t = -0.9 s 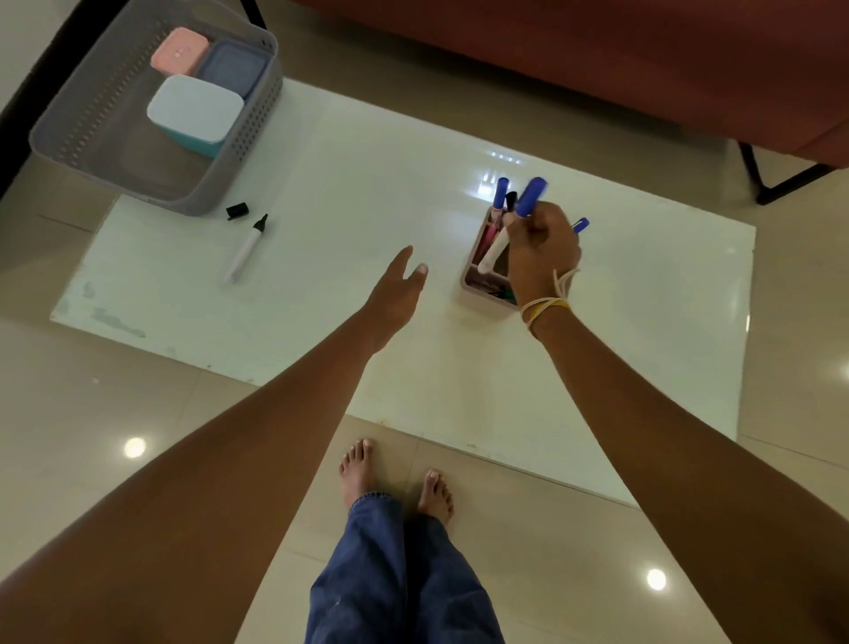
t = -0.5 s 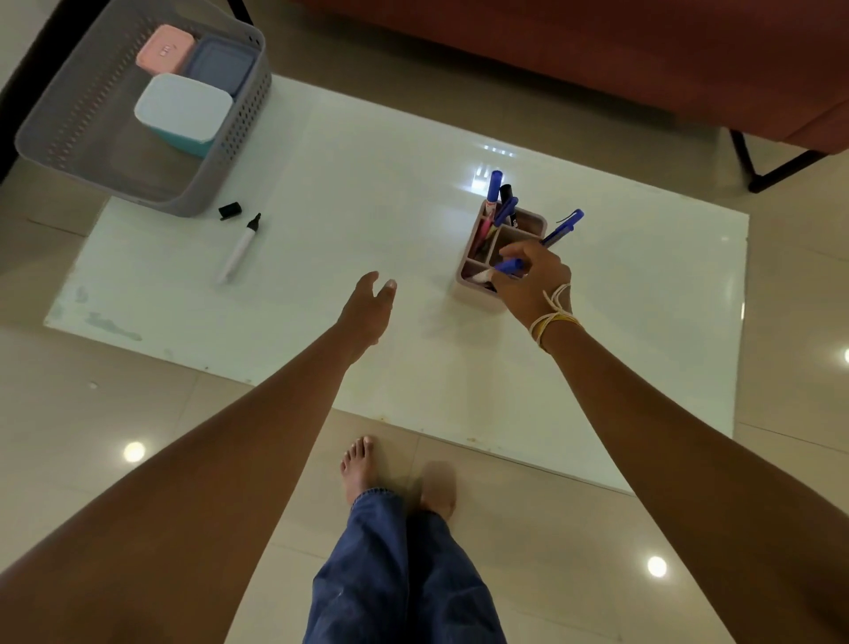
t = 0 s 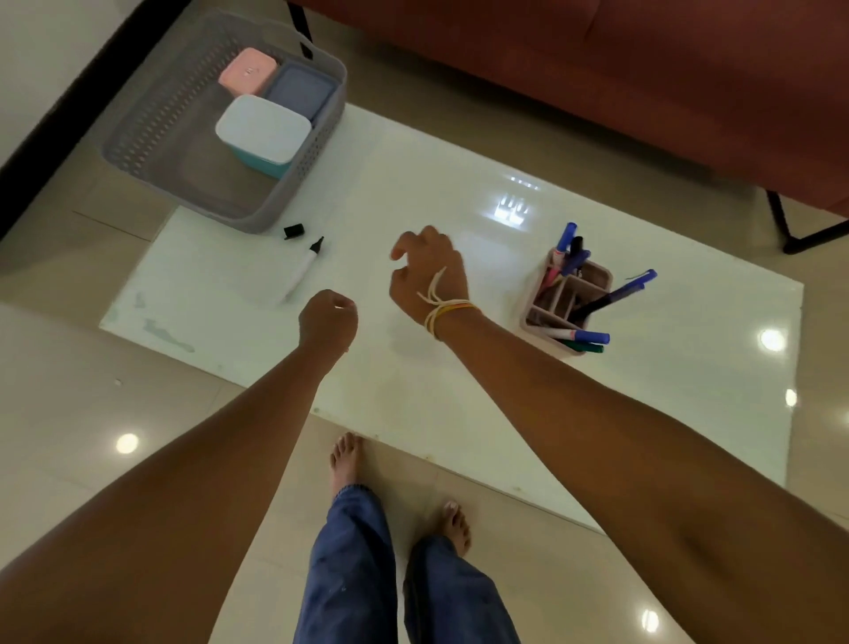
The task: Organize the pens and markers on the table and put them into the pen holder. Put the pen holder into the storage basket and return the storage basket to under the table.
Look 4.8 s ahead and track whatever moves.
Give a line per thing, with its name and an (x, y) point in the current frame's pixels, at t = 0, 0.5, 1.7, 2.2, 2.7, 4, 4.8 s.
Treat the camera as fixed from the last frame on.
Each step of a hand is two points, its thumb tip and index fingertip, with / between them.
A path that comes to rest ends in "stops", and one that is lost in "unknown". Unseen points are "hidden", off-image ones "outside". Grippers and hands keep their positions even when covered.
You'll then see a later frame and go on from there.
white marker with blue cap: (573, 335) (573, 335) (573, 335) (573, 335) (573, 335) (573, 335) (363, 198)
white marker with black tip: (301, 271) (277, 256) (311, 249) (340, 250) (384, 288) (552, 333) (348, 211)
black marker cap: (293, 231) (289, 227) (342, 217) (361, 224) (405, 268) (574, 338) (369, 211)
pink pen holder: (564, 303) (564, 303) (564, 303) (564, 303) (564, 303) (567, 298) (344, 171)
left hand: (348, 305)/(355, 308) (258, 258)/(254, 257) (286, 258)/(289, 251) (320, 256)/(329, 260) (372, 296)/(390, 310) (532, 309)/(523, 305) (305, 206)/(308, 190)
right hand: (410, 270)/(401, 255) (294, 224)/(292, 214) (350, 213)/(338, 212) (371, 219)/(361, 213) (415, 269)/(413, 256) (587, 330)/(574, 334) (374, 194)/(369, 193)

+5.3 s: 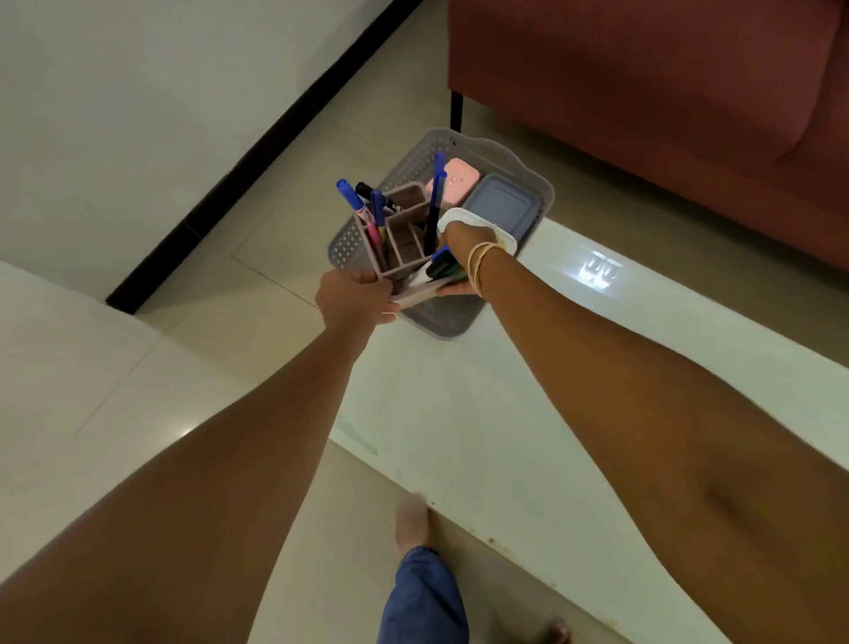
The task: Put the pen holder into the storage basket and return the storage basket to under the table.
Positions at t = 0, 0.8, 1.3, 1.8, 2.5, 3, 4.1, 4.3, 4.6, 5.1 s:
white marker with blue cap: (435, 263) (449, 269) (452, 291) (470, 410) outside outside (449, 555) (460, 516) (475, 488) (477, 477)
white marker with black tip: (422, 276) (431, 284) (432, 312) (449, 436) outside outside (446, 566) (458, 526) (474, 498) (476, 485)
black marker cap: (439, 266) (442, 266) (441, 293) (460, 414) outside outside (459, 555) (470, 517) (486, 489) (488, 477)
pink pen holder: (407, 250) (408, 266) (404, 294) (417, 415) outside outside (420, 557) (432, 518) (447, 492) (450, 478)
gray perforated storage basket: (442, 231) (442, 231) (436, 253) (450, 362) (419, 621) outside (436, 532) (445, 495) (457, 474) (459, 468)
left hand: (387, 289)/(387, 286) (388, 298)/(379, 308) (397, 331)/(397, 327) (403, 463)/(407, 456) outside outside (408, 580)/(410, 558) (422, 540)/(417, 516) (439, 506)/(432, 481) (443, 506)/(432, 475)
right hand: (438, 240)/(432, 248) (495, 251)/(513, 257) (474, 344)/(481, 319) (496, 481)/(508, 441) outside outside (471, 604)/(463, 589) (477, 554)/(476, 539) (488, 536)/(493, 521) (487, 513)/(497, 503)

